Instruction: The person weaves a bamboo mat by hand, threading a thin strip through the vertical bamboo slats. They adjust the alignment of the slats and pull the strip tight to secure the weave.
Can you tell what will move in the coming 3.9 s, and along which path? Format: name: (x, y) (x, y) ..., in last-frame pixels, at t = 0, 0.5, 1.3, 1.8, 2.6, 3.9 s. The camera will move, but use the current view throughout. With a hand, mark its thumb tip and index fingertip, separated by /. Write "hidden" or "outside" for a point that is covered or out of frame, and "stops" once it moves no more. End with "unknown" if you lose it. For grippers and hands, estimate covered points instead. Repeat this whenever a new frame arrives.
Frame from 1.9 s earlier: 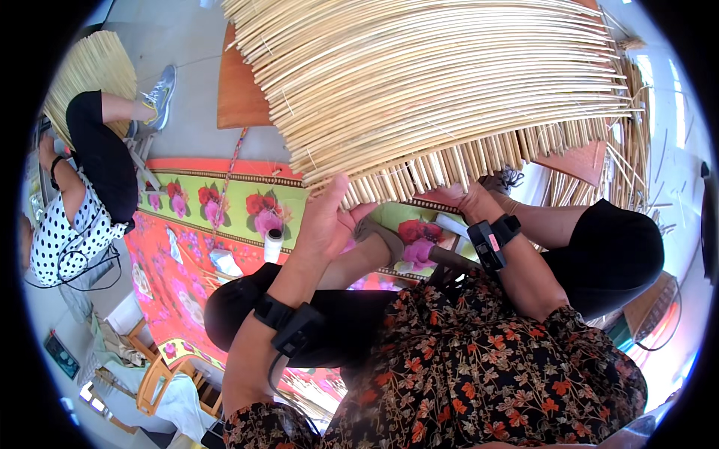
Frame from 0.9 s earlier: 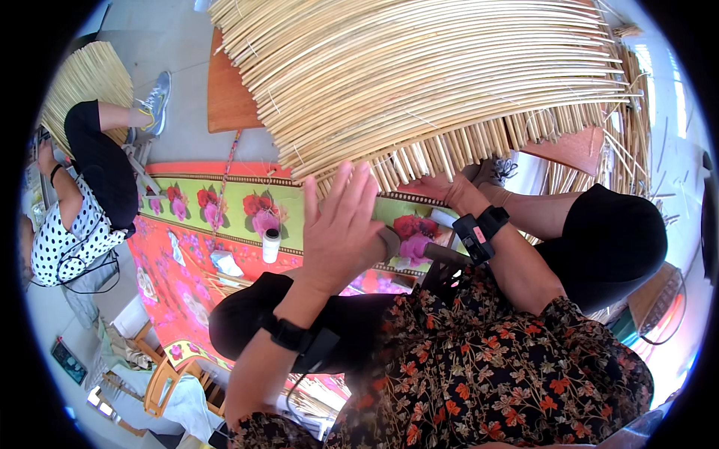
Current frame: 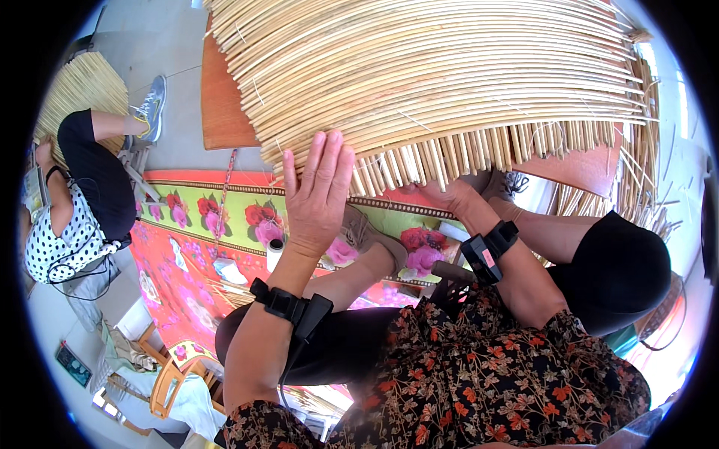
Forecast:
left hand: (343, 173)/(345, 148) (318, 164)/(322, 132) (336, 189)/(324, 138) (334, 164)/(327, 140) (334, 164)/(328, 142) unknown
right hand: (407, 180)/(404, 189) (410, 178)/(405, 185) (408, 173)/(401, 177) (406, 169)/(398, 172) (403, 162)/(393, 163) (399, 160)/(386, 158)

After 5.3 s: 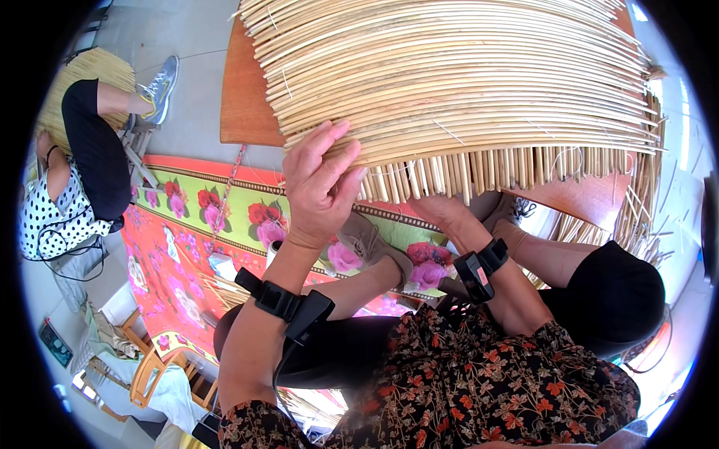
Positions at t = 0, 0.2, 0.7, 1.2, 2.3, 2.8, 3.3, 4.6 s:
bamboo slat mat: (455, 79) (455, 77) (455, 62) (453, 36) stops
thin weaving strip: hidden hidden hidden hidden hidden hidden (375, 134) (367, 122)
left hand: (360, 169)/(358, 147) (360, 170)/(358, 149) (361, 167)/(358, 147) (364, 163)/(360, 144) (367, 163)/(364, 138) (368, 161)/(366, 138) (370, 163)/(365, 141) (365, 138)/(363, 130)
right hand: (407, 181)/(389, 175) (398, 180)/(378, 173) (401, 164)/(387, 155) (413, 184)/(406, 169) (373, 157)/(376, 149) (372, 153)/(377, 142) (361, 117)/(370, 123) (362, 110)/(366, 113)

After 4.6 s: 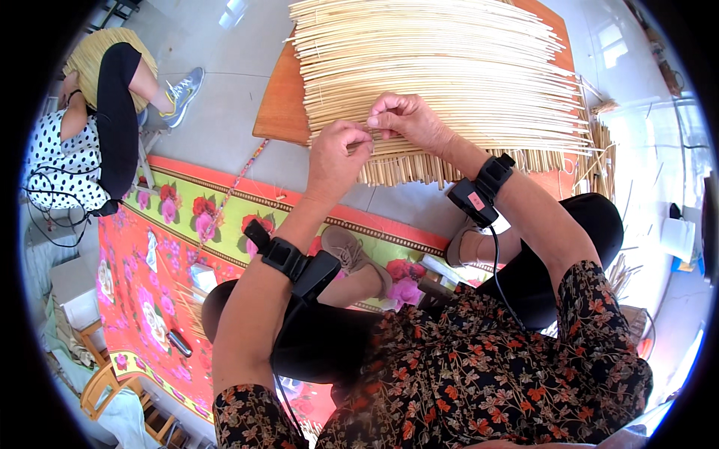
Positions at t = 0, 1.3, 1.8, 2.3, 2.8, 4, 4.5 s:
right hand: (370, 119)/(372, 122) (372, 133)/(375, 134) (376, 129)/(381, 135) (378, 124)/(381, 129) stops

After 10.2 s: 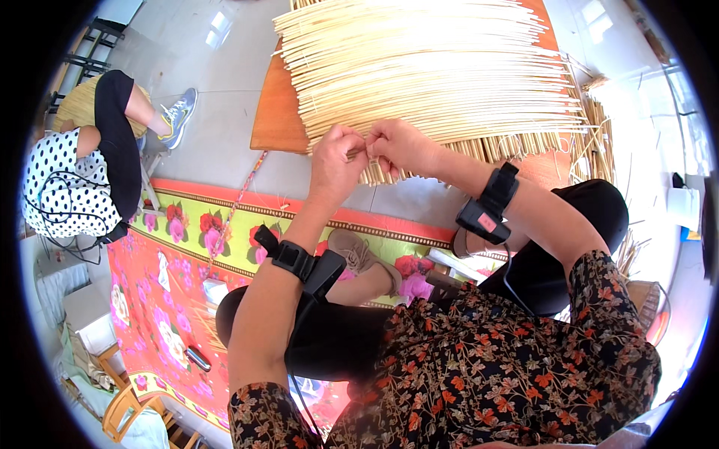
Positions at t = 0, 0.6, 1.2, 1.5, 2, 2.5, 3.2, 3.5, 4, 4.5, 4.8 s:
thin weaving strip: (367, 150) (373, 152) (375, 149) (381, 150) (387, 155) (381, 148) (383, 144) (380, 131) (386, 132) (384, 141) (384, 143)
left hand: (365, 152)/(363, 148) (366, 154)/(366, 149) (373, 152)/(371, 151) (375, 152)/(372, 150) (377, 153)/(375, 151) (373, 152)/(372, 150) (378, 154)/(374, 149) (376, 162)/(373, 146) (344, 176)/(319, 157) (350, 171)/(357, 165) (349, 170)/(357, 169)
right hand: (375, 147)/(374, 151) (380, 154)/(381, 157) (381, 151)/(385, 157) (385, 148)/(387, 156) (395, 158)/(400, 165) (394, 158)/(395, 166) (387, 134)/(390, 144) (385, 115)/(384, 122) (391, 115)/(390, 121) (387, 132)/(387, 140) (388, 134)/(388, 140)

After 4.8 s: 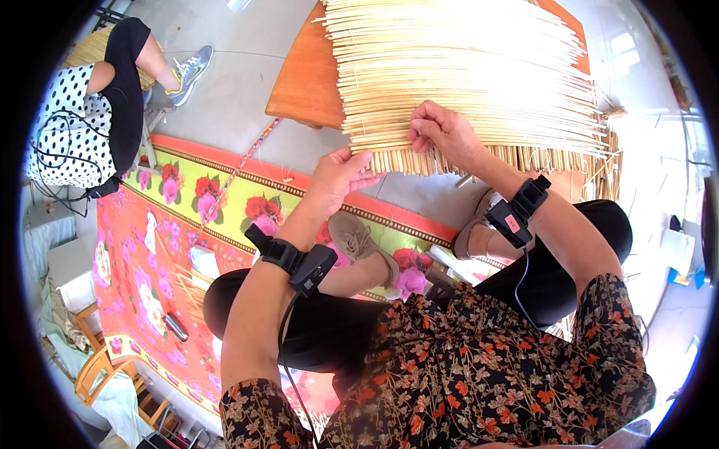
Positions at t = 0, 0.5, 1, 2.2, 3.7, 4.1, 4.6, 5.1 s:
thin weaving strip: (410, 130) (411, 133) (411, 134) (393, 146) (401, 141) hidden hidden hidden
left hand: (368, 152)/(375, 152) (367, 137)/(381, 146) (363, 134)/(387, 149) (369, 134)/(387, 150) stops
right hand: (416, 122)/(414, 129) (417, 124)/(417, 132) (416, 125)/(416, 132) (400, 146)/(403, 140) (411, 138)/(419, 133) (404, 144)/(412, 142) stops

